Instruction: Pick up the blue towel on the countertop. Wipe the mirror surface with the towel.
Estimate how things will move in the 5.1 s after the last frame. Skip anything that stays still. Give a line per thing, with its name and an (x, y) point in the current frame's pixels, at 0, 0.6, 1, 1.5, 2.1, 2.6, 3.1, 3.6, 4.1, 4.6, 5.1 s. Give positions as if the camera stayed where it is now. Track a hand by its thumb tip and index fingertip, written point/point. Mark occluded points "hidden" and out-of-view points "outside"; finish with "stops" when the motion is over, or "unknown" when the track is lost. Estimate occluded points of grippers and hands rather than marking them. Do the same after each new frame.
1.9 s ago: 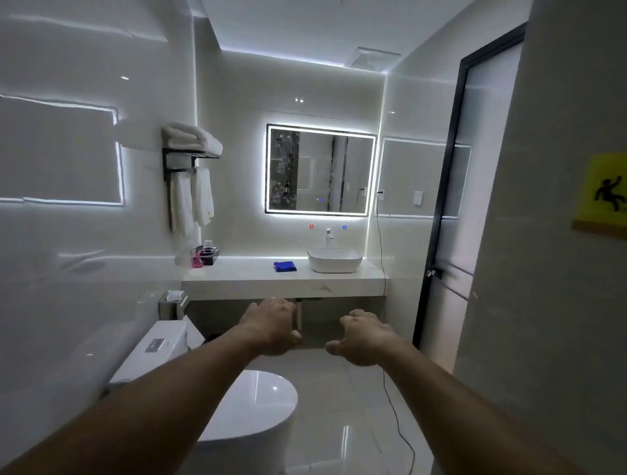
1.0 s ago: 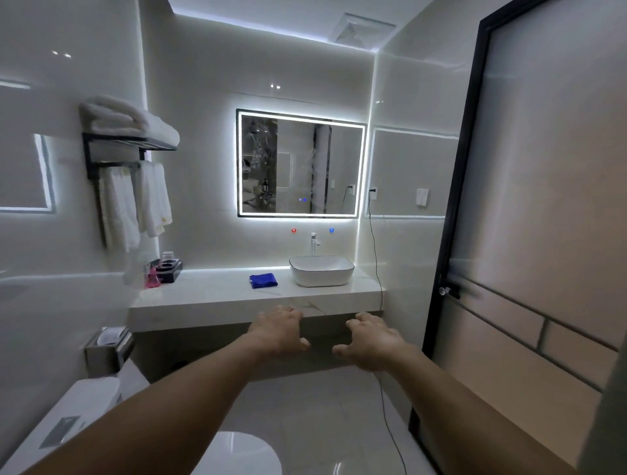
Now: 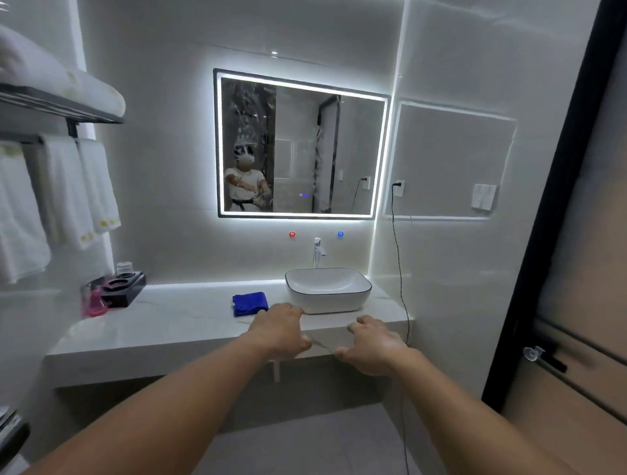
blue towel: (250, 304) (250, 304) (250, 304) (250, 304) (250, 304) (252, 310) (251, 308) (237, 258) (229, 212) (231, 197) (231, 203)
left hand: (310, 339)/(303, 308) (298, 286)/(291, 277) (263, 264)/(256, 253) (253, 265)/(248, 256) (248, 279)/(244, 275) (244, 297)/(241, 297) (243, 296)/(240, 297) (230, 258)/(230, 257) (224, 205)/(223, 206) (222, 191)/(221, 191) (216, 180)/(214, 177)
right hand: (333, 348)/(349, 325) (319, 287)/(325, 279) (278, 265)/(282, 259) (262, 265)/(267, 262) (255, 281)/(256, 279) (254, 295)/(256, 296) (256, 292)/(256, 294) (249, 258)/(246, 260) (240, 209)/(240, 207) (222, 207)/(229, 193) (221, 212)/(219, 202)

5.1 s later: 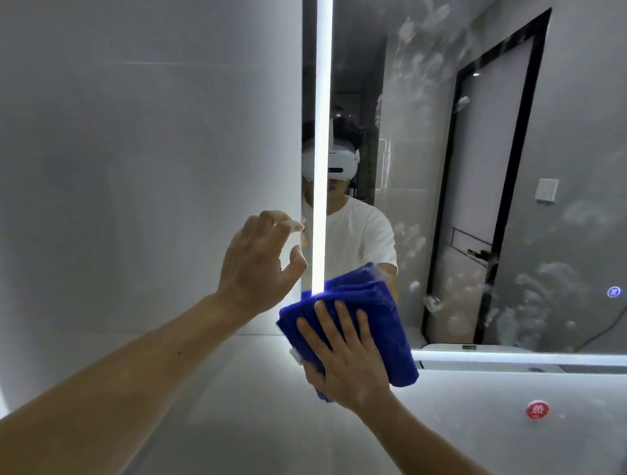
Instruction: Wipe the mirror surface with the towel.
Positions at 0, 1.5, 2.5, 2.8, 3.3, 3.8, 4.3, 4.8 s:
blue towel: (351, 333) (357, 353) (361, 246) (361, 84) (351, 228) (357, 132) outside (352, 41)
left hand: (298, 249)/(292, 233) (279, 214)/(269, 167) (274, 122)/(261, 63) (272, 79)/(261, 15) (285, 108)/(277, 51) (283, 59)/outside outside outside
right hand: (311, 349)/(306, 313) (336, 362)/(318, 329) (331, 243)/(335, 202) (329, 79)/(348, 30) (316, 229)/(328, 190) (326, 133)/(336, 88) outside (319, 52)/(330, 0)

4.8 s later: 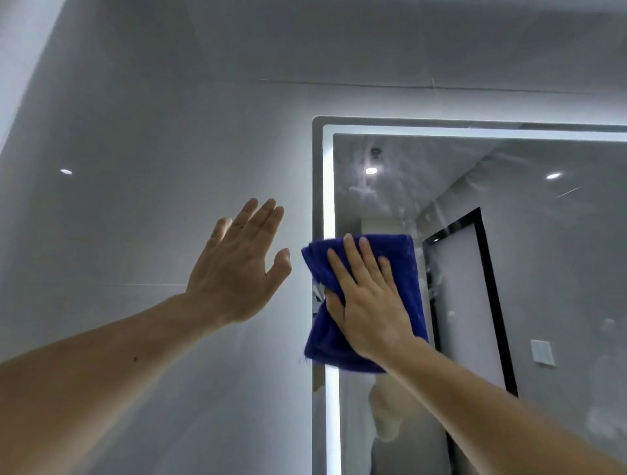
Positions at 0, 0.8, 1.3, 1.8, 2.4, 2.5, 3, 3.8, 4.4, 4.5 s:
blue towel: (364, 303) (355, 153) (353, 215) (352, 176) (358, 311) (361, 275) (356, 236) (370, 459) outside outside
left hand: (288, 244)/(280, 197) (291, 188)/(285, 146) (284, 166)/(274, 129) (296, 179)/(288, 140) (304, 212)/(295, 171) (304, 212)/(296, 173) (293, 242)/(286, 199) (313, 393)/(299, 337) (329, 467)/(310, 402) (338, 474)/(318, 405)
right hand: (329, 286)/(334, 247) (316, 126)/(330, 104) (318, 200)/(316, 171) (316, 155)/(327, 127) (318, 287)/(327, 263) (322, 253)/(328, 221) (319, 218)/(335, 186) (323, 448)/(337, 389) outside outside

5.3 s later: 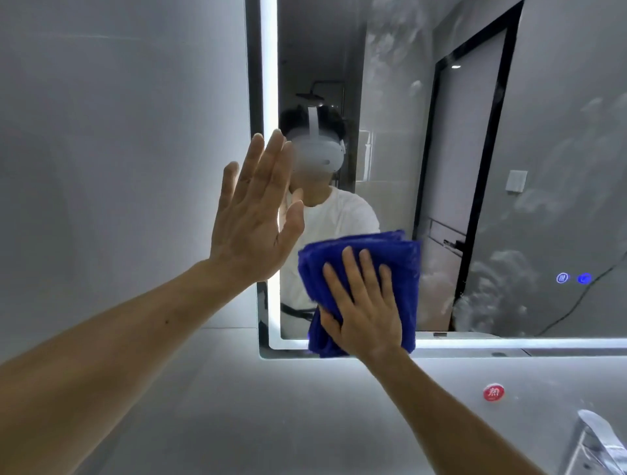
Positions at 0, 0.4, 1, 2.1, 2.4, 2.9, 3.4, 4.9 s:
blue towel: (361, 297) (370, 304) (375, 215) (373, 143) (380, 142) outside (378, 21) outside
left hand: (300, 193)/(287, 140) (309, 186)/(296, 131) (305, 131)/(287, 68) (295, 24)/outside (301, 14)/outside outside outside outside
right hand: (323, 298)/(329, 258) (340, 311)/(330, 277) (336, 210)/(352, 163) (335, 131)/(349, 82) (345, 131)/(351, 83) outside outside outside

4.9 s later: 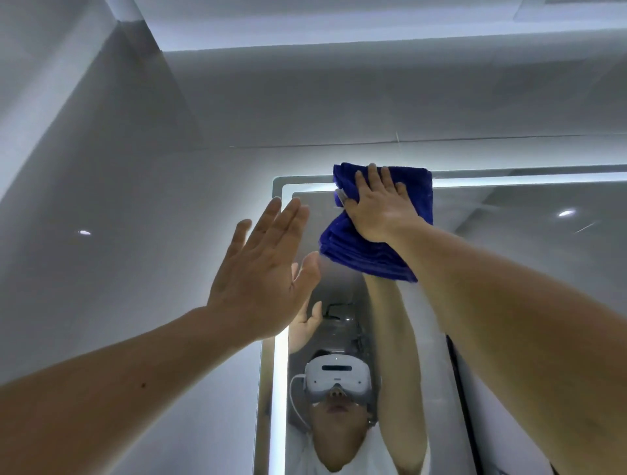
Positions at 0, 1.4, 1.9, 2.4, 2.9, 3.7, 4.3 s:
blue towel: (379, 221) outside outside outside outside outside outside
left hand: (314, 247)/(304, 194) (328, 419)/(316, 354) outside/(330, 447) outside outside outside outside/(391, 474)
right hand: (344, 193)/(359, 170) outside/(363, 414) outside outside outside outside outside

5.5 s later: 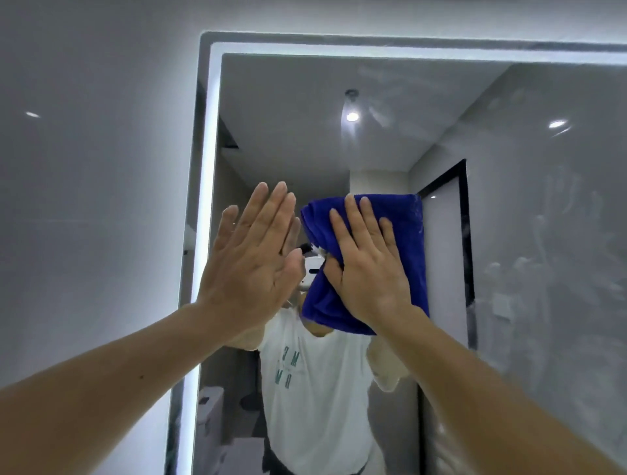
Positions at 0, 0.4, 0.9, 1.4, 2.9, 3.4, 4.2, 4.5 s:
blue towel: (366, 263) (360, 172) (360, 104) (361, 92) (372, 142) (378, 90) (370, 236) (375, 301)
left hand: (292, 249)/(285, 201) (284, 189)/(281, 135) (286, 119)/(276, 52) (296, 102)/(290, 35) (318, 100)/(307, 41) (316, 112)/(307, 53) (303, 212)/(296, 162) (315, 259)/(307, 210)
right hand: (330, 253)/(338, 214) (325, 152)/(337, 116) (328, 76)/(340, 41) (327, 61)/(343, 27) (336, 127)/(339, 87) (337, 62)/(354, 28) (332, 226)/(340, 184) (334, 292)/(345, 248)

